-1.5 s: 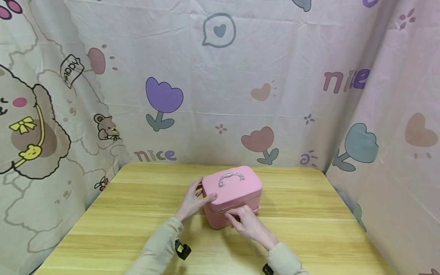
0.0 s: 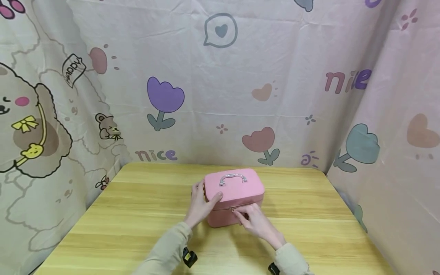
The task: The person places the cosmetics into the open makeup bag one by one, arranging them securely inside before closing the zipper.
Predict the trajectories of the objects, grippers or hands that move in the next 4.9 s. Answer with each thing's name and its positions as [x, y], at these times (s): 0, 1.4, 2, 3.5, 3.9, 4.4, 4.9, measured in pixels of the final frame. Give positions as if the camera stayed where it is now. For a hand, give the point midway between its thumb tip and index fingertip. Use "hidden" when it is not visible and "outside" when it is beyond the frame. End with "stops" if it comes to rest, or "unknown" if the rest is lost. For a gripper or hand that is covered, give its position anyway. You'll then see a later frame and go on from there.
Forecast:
left hand: [207, 187] [206, 186] [206, 185] [205, 183] [205, 183] [201, 182] [199, 182]
right hand: [231, 221] [244, 215] [253, 214] [253, 220] [256, 219] [247, 219] [236, 220]

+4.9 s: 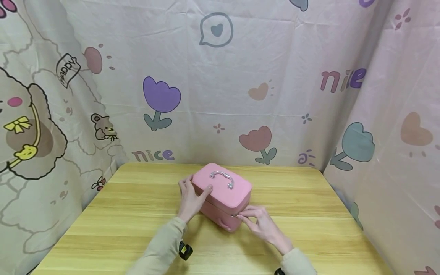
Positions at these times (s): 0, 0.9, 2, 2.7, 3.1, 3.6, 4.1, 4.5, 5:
left hand: [196, 182] [200, 183] [199, 183] [199, 183] [199, 184] [204, 188] [206, 185] stops
right hand: [233, 220] [222, 222] [228, 222] [240, 214] [240, 216] [238, 217] [232, 219] [232, 219] [240, 216]

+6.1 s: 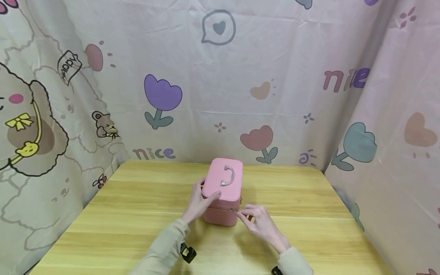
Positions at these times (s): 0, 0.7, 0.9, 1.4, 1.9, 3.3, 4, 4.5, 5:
right hand: [233, 219] [227, 219] [228, 219] [233, 218] [238, 213] [241, 210] [244, 204] [236, 194] [235, 194]

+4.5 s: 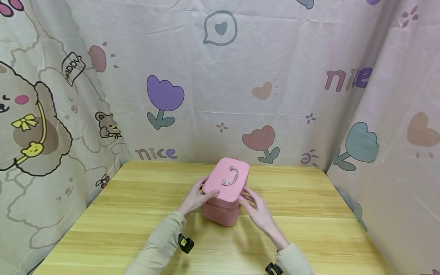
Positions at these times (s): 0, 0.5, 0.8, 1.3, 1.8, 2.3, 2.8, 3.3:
left hand: [209, 184] [208, 183] [206, 185] [205, 186] [203, 169] [202, 168] [200, 174] [196, 181]
right hand: [238, 193] [236, 194] [237, 191] [238, 189] [241, 189] [244, 191] [252, 191] [254, 189]

